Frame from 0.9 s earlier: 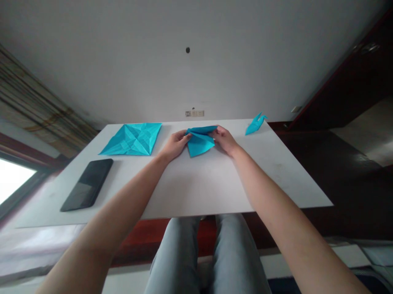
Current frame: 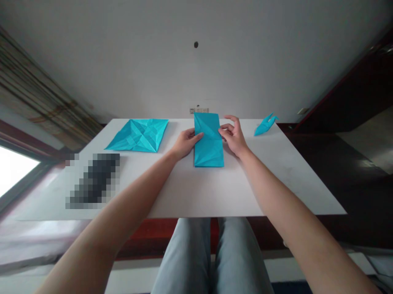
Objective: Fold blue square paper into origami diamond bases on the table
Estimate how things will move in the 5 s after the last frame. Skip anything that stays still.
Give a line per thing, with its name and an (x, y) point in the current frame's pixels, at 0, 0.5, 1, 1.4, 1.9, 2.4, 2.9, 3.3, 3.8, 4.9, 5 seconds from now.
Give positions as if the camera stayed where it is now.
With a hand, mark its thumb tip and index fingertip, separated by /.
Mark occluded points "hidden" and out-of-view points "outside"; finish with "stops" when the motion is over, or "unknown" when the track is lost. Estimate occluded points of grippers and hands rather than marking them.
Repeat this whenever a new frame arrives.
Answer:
blue origami paper: (208, 140) (211, 142) (212, 131) (210, 130) (212, 119) (211, 143) (210, 142) (208, 143) (209, 136) (213, 138) (214, 138)
left hand: (206, 134)/(206, 134) (207, 133)/(194, 115) (211, 139)/(210, 138) (202, 122)/(196, 123) (195, 123)/(187, 121) (207, 136)/(203, 138) (209, 137)/(203, 135) (204, 132)/(205, 134) (204, 130)/(201, 129) (206, 132)/(204, 130) (209, 135)/(206, 128)
right hand: (217, 129)/(221, 120) (213, 131)/(210, 130) (226, 119)/(224, 115) (215, 128)/(218, 127) (227, 119)/(230, 121) (219, 126)/(221, 129) (215, 132)/(220, 131) (224, 127)/(222, 128) (213, 135)/(212, 129) (209, 137)/(212, 136) (209, 136)/(213, 136)

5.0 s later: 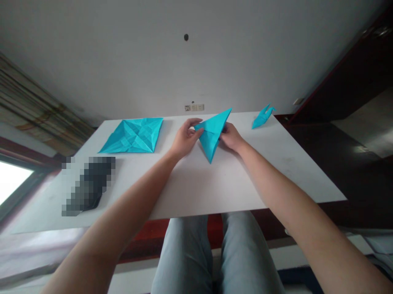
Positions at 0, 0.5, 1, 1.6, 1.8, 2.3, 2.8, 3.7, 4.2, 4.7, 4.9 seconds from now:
blue origami paper: (212, 133) (209, 130) (204, 133) (204, 133) (204, 131) (199, 131) (204, 134) (205, 135) (205, 136) (199, 129) (203, 132)
left hand: (206, 130)/(203, 124) (209, 142)/(207, 120) (201, 136)/(202, 126) (203, 131)/(199, 117) (202, 136)/(205, 137) (204, 146)/(205, 144) (201, 133)/(190, 111) (200, 125)/(196, 127) (202, 132)/(200, 119) (191, 123)/(191, 113) (194, 125)/(197, 119)
right hand: (206, 131)/(211, 131) (205, 130)/(208, 126) (207, 134)/(205, 123) (209, 134)/(207, 123) (210, 134)/(208, 121) (208, 137)/(204, 129) (211, 135)/(208, 128) (214, 132)/(209, 129) (208, 131)/(209, 119) (207, 128)/(207, 116) (209, 124)/(210, 116)

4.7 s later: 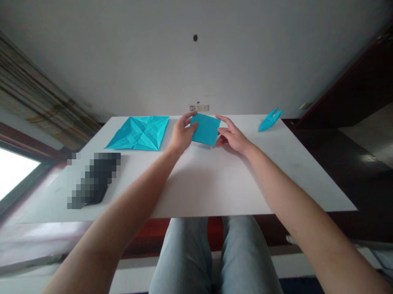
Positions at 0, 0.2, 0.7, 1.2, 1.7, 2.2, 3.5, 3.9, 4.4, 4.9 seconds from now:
blue origami paper: (205, 130) (209, 133) (208, 134) (211, 143) (212, 146) (215, 149) (209, 146) stops
left hand: (198, 123)/(198, 113) (201, 125)/(203, 120) (202, 133)/(199, 123) (207, 145)/(208, 140) (212, 149)/(213, 143) (214, 153)/(212, 148) (204, 142)/(196, 138) (204, 137)/(198, 135) (210, 149)/(209, 143) (213, 160)/(207, 138)
right hand: (214, 129)/(214, 117) (216, 125)/(217, 117) (220, 133)/(219, 127) (221, 144)/(215, 137) (221, 146)/(219, 144) (218, 143)/(222, 145) (212, 147)/(211, 142) (211, 149)/(210, 144) (213, 147)/(211, 141) (214, 146)/(217, 138)

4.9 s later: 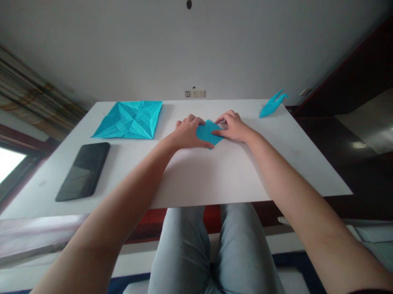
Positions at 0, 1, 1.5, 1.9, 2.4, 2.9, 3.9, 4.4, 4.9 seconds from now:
blue origami paper: (210, 133) (207, 122) (214, 119) (212, 116) (207, 108) (208, 113) (211, 118) (205, 119) (202, 115)
left hand: (212, 148)/(205, 126) (209, 121)/(201, 120) (215, 114)/(209, 120) (215, 116)/(210, 116) (203, 102)/(198, 111) (205, 115)/(202, 112) (211, 118)/(202, 115) (210, 117)/(201, 112) (210, 115)/(202, 116)
right hand: (212, 134)/(215, 125) (211, 122)/(214, 122) (209, 121)/(215, 122) (208, 124)/(212, 108) (214, 122)/(216, 110) (214, 115)/(216, 108) (210, 127)/(209, 118) (208, 118)/(215, 122) (211, 117)/(212, 112)

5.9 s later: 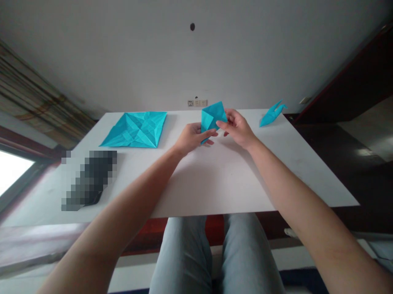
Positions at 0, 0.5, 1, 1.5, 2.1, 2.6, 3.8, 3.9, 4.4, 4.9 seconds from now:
blue origami paper: (212, 119) (219, 123) (221, 117) (217, 124) (210, 146) stops
left hand: (221, 130)/(214, 132) (224, 137)/(215, 139) (209, 126)/(210, 125) (214, 138)/(215, 133) (212, 138)/(207, 138) (208, 149)/(203, 146) (210, 146)/(208, 144) (206, 138)/(204, 141) (205, 147)/(200, 138) (203, 142)/(202, 135)
right hand: (215, 122)/(218, 117) (212, 129)/(221, 132) (219, 118)/(226, 112) (216, 126)/(224, 113) (210, 137)/(210, 134) (211, 136)/(215, 143) (210, 147)/(212, 145) (210, 142)/(212, 144) (211, 147)/(211, 138) (213, 143)/(212, 138)

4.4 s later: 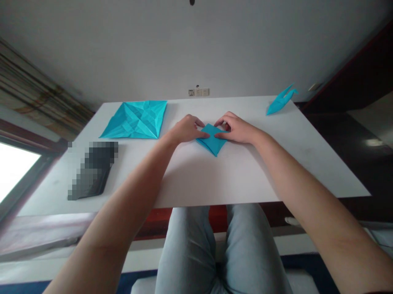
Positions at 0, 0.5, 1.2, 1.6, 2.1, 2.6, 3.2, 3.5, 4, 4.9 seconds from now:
blue origami paper: (212, 139) (213, 139) (215, 142) (214, 141) (214, 137) (215, 139) (216, 139) (217, 137) (214, 133) (212, 128)
left hand: (209, 137)/(203, 128) (206, 133)/(205, 125) (210, 134)/(209, 134) (207, 134)/(199, 133) (205, 132)/(202, 124) (214, 142)/(209, 130) (211, 145)/(212, 140) (213, 136)/(208, 133) (208, 125)/(202, 126) (208, 131)/(204, 116)
right hand: (214, 137)/(215, 129) (217, 133)/(216, 128) (216, 131)/(217, 132) (217, 128)/(221, 128) (215, 124)/(218, 121) (217, 134)/(214, 131) (215, 124)/(216, 133) (220, 121)/(221, 132) (219, 134)/(221, 128) (219, 126)/(218, 122)

